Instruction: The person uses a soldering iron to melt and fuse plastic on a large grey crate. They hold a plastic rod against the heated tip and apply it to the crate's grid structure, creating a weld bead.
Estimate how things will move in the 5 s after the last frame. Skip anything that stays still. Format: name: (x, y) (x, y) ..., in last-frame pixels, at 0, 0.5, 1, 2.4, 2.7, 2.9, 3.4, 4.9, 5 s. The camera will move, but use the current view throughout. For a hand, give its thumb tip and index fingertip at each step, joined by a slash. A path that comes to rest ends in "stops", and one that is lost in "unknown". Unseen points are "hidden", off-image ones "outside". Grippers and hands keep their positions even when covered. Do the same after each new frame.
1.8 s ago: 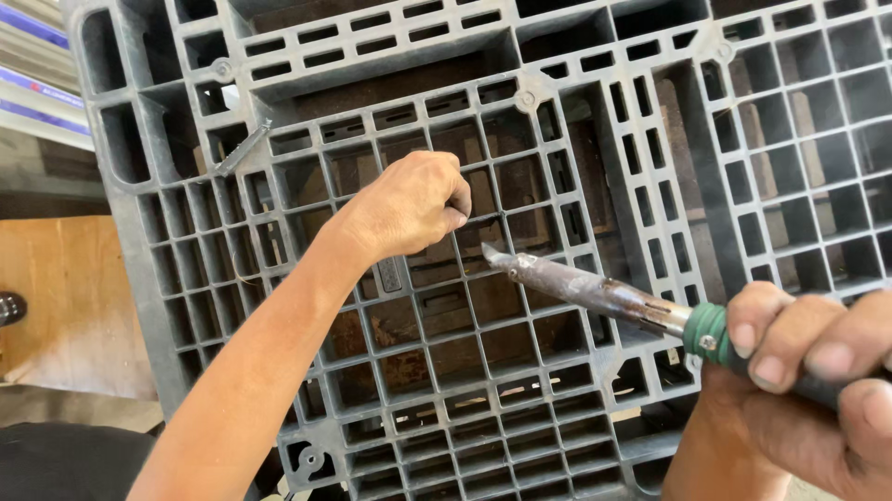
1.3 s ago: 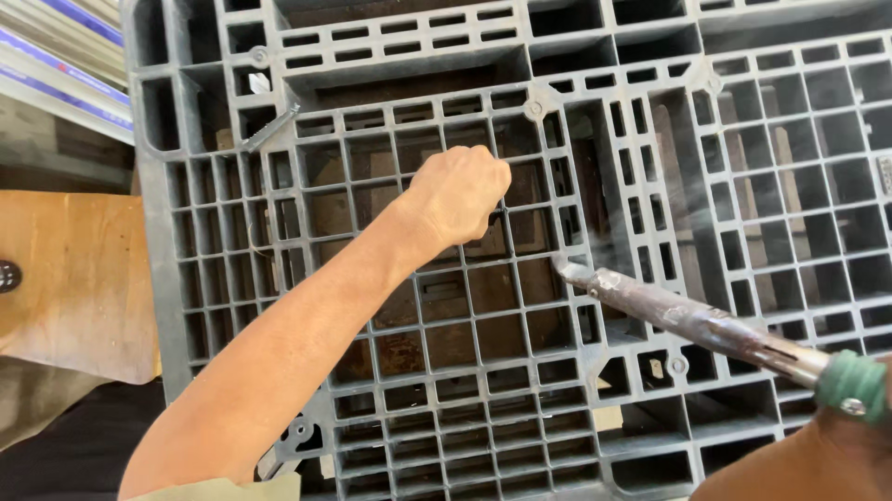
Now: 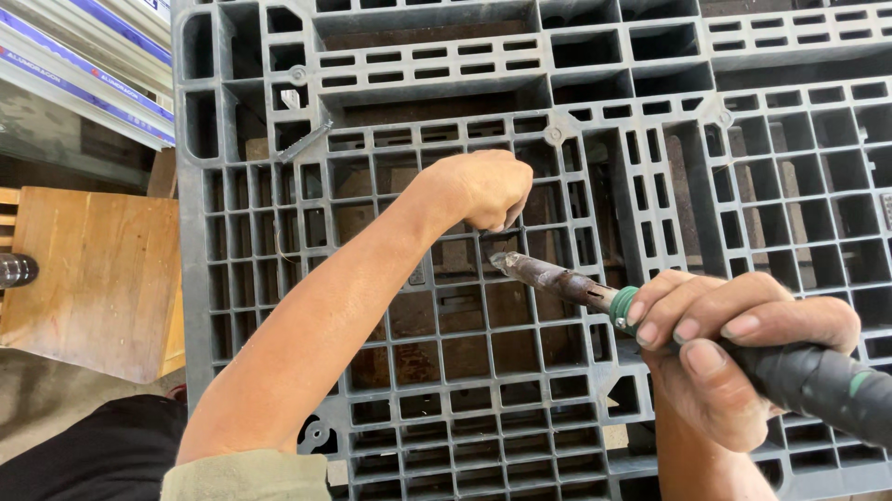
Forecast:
soldering iron with green and black handle: (623, 309) (621, 320) (620, 320) hidden (844, 395) (810, 379) (758, 359) (617, 307) (615, 307)
short dark grey plastic rod: (502, 231) (510, 225) (486, 246) hidden hidden hidden (514, 214) (509, 227) (511, 225)
right hand: (711, 340)/(757, 314) (704, 358)/(754, 334) (703, 357)/(755, 336) unknown

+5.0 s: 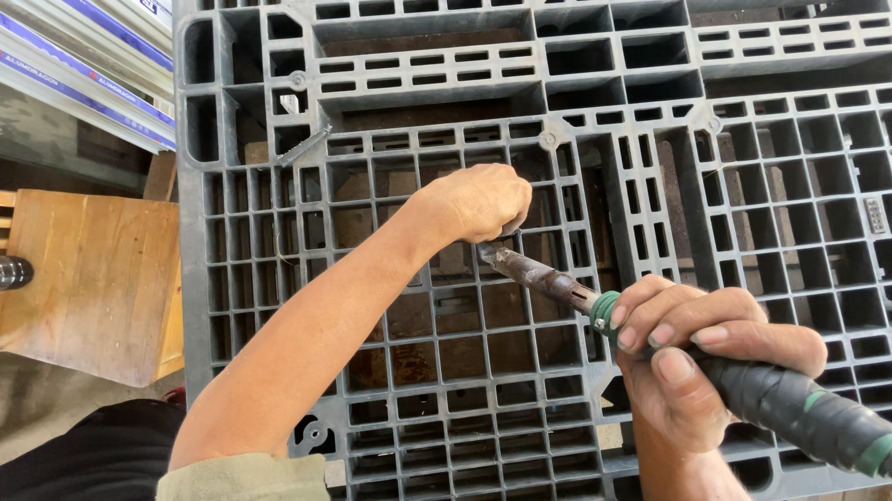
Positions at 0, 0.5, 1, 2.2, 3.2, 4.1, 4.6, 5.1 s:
soldering iron with green and black handle: (605, 312) (597, 314) (594, 313) (610, 315) (613, 313) (620, 309) (623, 306) (629, 312)
right hand: (674, 345)/(731, 330) (664, 348)/(722, 331) (663, 342)/(725, 326) (690, 342)/(743, 324) (696, 341)/(747, 323) (702, 327)/(754, 314) (710, 322)/(765, 308) (722, 326)/(763, 318)

